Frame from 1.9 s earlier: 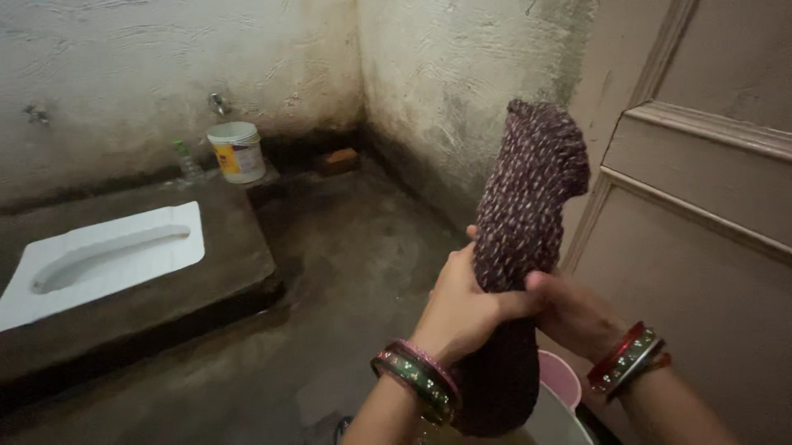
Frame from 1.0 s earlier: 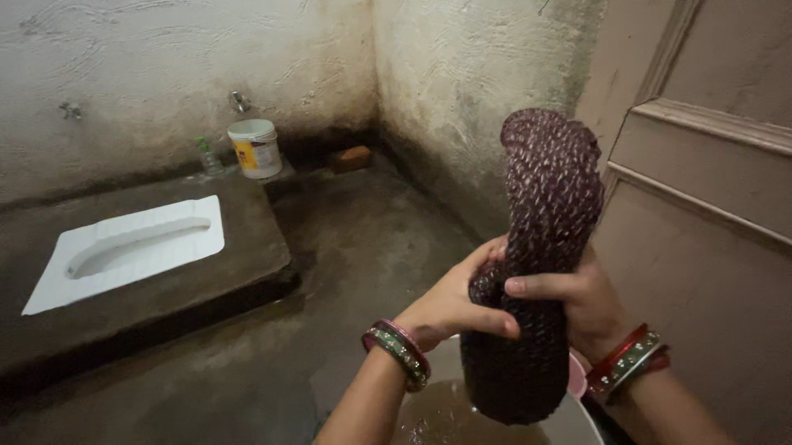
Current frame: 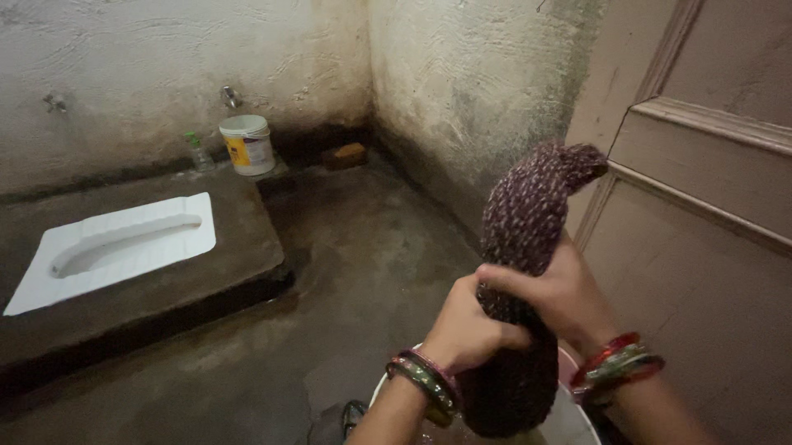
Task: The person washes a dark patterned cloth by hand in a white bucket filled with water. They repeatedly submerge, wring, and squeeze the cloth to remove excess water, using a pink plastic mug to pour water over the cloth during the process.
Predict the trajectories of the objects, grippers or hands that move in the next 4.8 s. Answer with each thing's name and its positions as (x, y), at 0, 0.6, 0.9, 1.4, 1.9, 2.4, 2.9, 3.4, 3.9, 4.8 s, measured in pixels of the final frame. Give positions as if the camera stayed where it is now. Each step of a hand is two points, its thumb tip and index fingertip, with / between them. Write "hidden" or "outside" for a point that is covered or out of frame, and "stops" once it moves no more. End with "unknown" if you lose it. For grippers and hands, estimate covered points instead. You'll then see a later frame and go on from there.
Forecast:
dark purple speckled knitted cloth: (520, 278) (535, 311) (530, 294) (530, 254) (542, 290) (548, 282) (564, 270) (565, 270) (562, 271) (553, 227)
left hand: (532, 336)/(523, 290) (532, 369)/(547, 331) (542, 343)/(521, 276) (531, 324)/(500, 282) (490, 275)/(501, 262) (480, 304)/(524, 339) (471, 295)/(517, 306) (508, 292)/(477, 280) (529, 323)/(512, 303) (463, 315)/(528, 356)
right hand: (487, 274)/(505, 227) (535, 267)/(504, 243) (506, 262)/(517, 225) (495, 251)/(541, 201) (530, 238)/(528, 230) (527, 262)/(514, 243) (559, 237)/(551, 210) (566, 216)/(569, 207) (548, 237)/(565, 217) (509, 265)/(557, 192)

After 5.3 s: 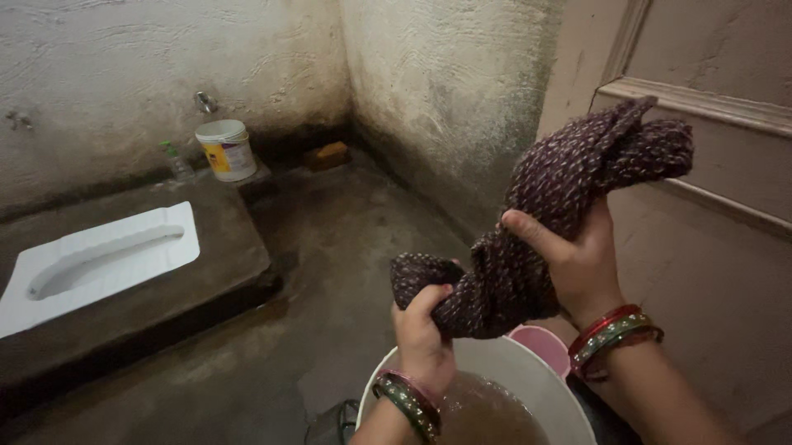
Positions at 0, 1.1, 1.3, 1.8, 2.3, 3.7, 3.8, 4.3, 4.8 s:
dark purple speckled knitted cloth: (532, 229) (505, 280) (512, 303) (514, 295) (522, 301) (527, 278) (519, 280) (502, 248) (504, 238)
left hand: (443, 286)/(445, 269) (484, 336)/(490, 313) (480, 332)/(489, 321) (461, 298)/(473, 278) (464, 299)/(478, 302) (578, 399)/(560, 405) (574, 399)/(556, 407) (557, 405)/(551, 393) (546, 405)/(542, 399)
right hand: (512, 218)/(546, 173) (477, 264)/(515, 259) (503, 228)/(486, 265) (537, 219)/(484, 250) (602, 200)/(471, 229) (517, 230)/(503, 241) (507, 237)/(492, 247) (474, 272)/(467, 276) (460, 278)/(462, 282)

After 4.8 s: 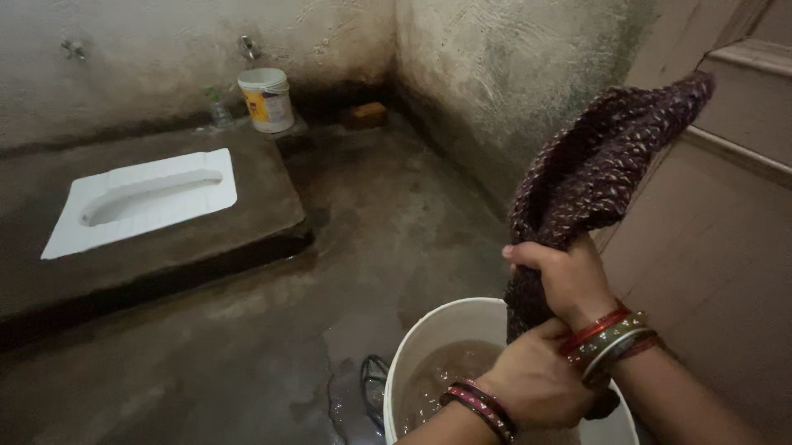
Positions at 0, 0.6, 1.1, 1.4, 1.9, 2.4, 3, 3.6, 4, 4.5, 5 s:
dark purple speckled knitted cloth: (569, 210) (671, 191) (641, 166) (668, 174) (645, 214) (641, 227) (589, 238) (568, 212) (555, 210) (542, 204) (539, 203)
left hand: (591, 389)/(586, 382) (591, 321)/(551, 259) (497, 262)/(582, 300) (470, 249)/(556, 260) (503, 194)/(488, 185) (622, 273)/(617, 278) (630, 340)/(606, 362) (621, 346)/(599, 348) (599, 350)/(588, 354) (585, 358)/(568, 350) (576, 360)/(570, 342)
right hand: (517, 247)/(517, 252) (620, 195)/(603, 187) (525, 276)/(528, 179) (600, 239)/(569, 137) (760, 143)/(705, 135) (638, 176)/(611, 178) (568, 208)/(560, 218) (538, 237)/(531, 241) (526, 254)/(527, 245) (514, 266)/(525, 265) (514, 274)/(523, 237)

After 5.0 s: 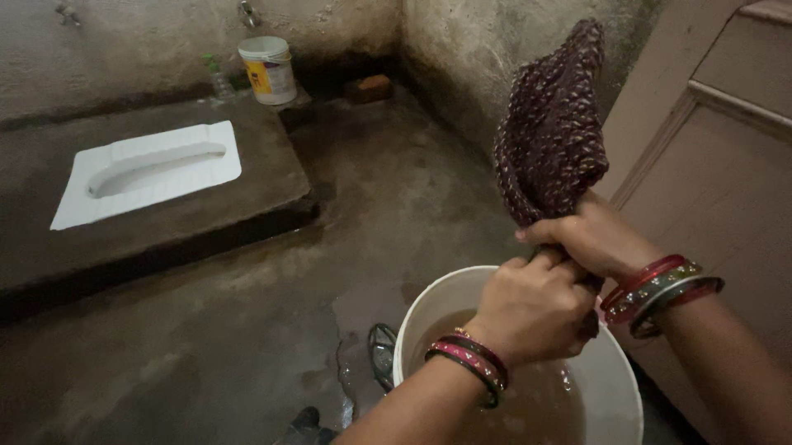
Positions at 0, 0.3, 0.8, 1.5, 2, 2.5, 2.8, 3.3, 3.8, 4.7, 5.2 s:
dark purple speckled knitted cloth: (553, 161) (554, 156) (546, 170) (574, 172) (612, 194) (555, 221) (555, 244) (589, 225) (561, 227) (573, 256) (583, 263)
left hand: (584, 317)/(579, 300) (584, 314)/(573, 302) (581, 309)/(574, 295) (555, 312)/(544, 293) (540, 258)/(501, 214) (547, 243)/(545, 215) (541, 243)/(562, 255) (584, 265)/(592, 275) (570, 238)/(577, 263) (607, 287)/(596, 284) (572, 254)/(612, 290)
right hand: (524, 234)/(533, 198) (529, 230)/(536, 206) (520, 230)/(535, 228) (529, 218)/(536, 208) (595, 160)/(578, 173) (494, 207)/(545, 240) (546, 161)/(530, 185) (556, 175)/(661, 93) (631, 134)/(591, 115) (568, 183)/(599, 135) (750, 99)/(616, 119)

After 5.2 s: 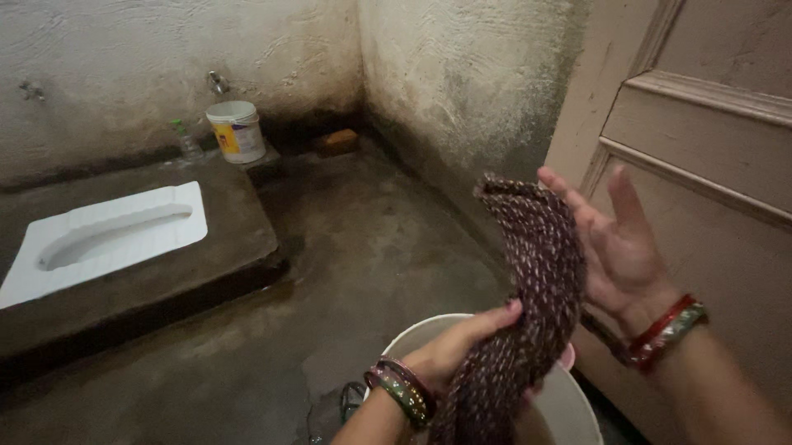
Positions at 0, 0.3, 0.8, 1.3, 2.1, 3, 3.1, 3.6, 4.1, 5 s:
dark purple speckled knitted cloth: (530, 309) (556, 316) (553, 307) (551, 307) (574, 302) (538, 327) (536, 332) (530, 336) (536, 317) (588, 272)
left hand: (518, 302)/(558, 333) (523, 316)/(549, 385) (522, 319)/(559, 341) (563, 322)/(561, 326) (513, 323)/(540, 376) (574, 369)/(542, 336) (570, 372)/(529, 337) (563, 377)/(509, 349) (552, 356)/(548, 343) (497, 345)/(561, 339)
right hand: (630, 170)/(544, 178) (670, 180)/(515, 174) (567, 195)/(585, 160) (551, 204)/(581, 166) (645, 202)/(611, 150) (530, 222)/(547, 222) (524, 224)/(540, 216) (526, 236)/(539, 234) (553, 196)/(547, 205) (697, 156)/(662, 143)

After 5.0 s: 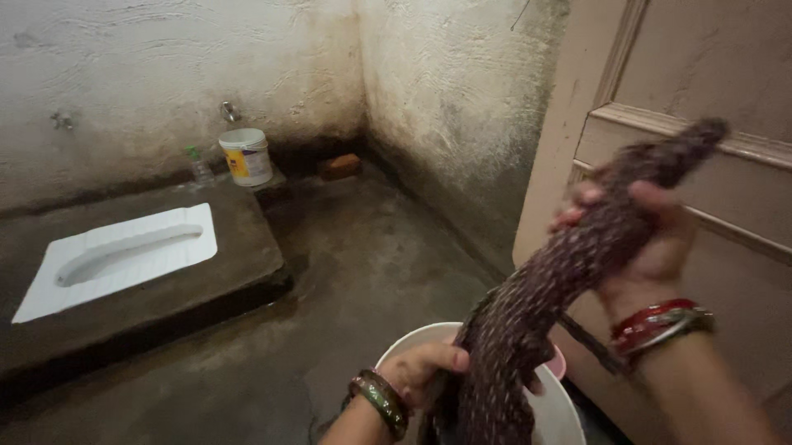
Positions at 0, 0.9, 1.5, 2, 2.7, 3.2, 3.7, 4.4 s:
dark purple speckled knitted cloth: (551, 284) (509, 335) (519, 309) (530, 298) (501, 301) (495, 307) (497, 308) (502, 322)
left hand: (474, 348)/(534, 345) (501, 414)/(482, 376) (505, 409)/(543, 363) (508, 388)/(544, 363) (530, 369)/(508, 345) (519, 365)/(484, 344) (526, 365)/(499, 341) (508, 343)/(535, 322)
right hand: (629, 186)/(607, 176) (480, 264)/(511, 234) (641, 201)/(526, 210) (540, 249)/(512, 215) (477, 270)/(506, 225) (470, 272)/(494, 233) (474, 266)/(489, 244) (521, 290)/(456, 279)

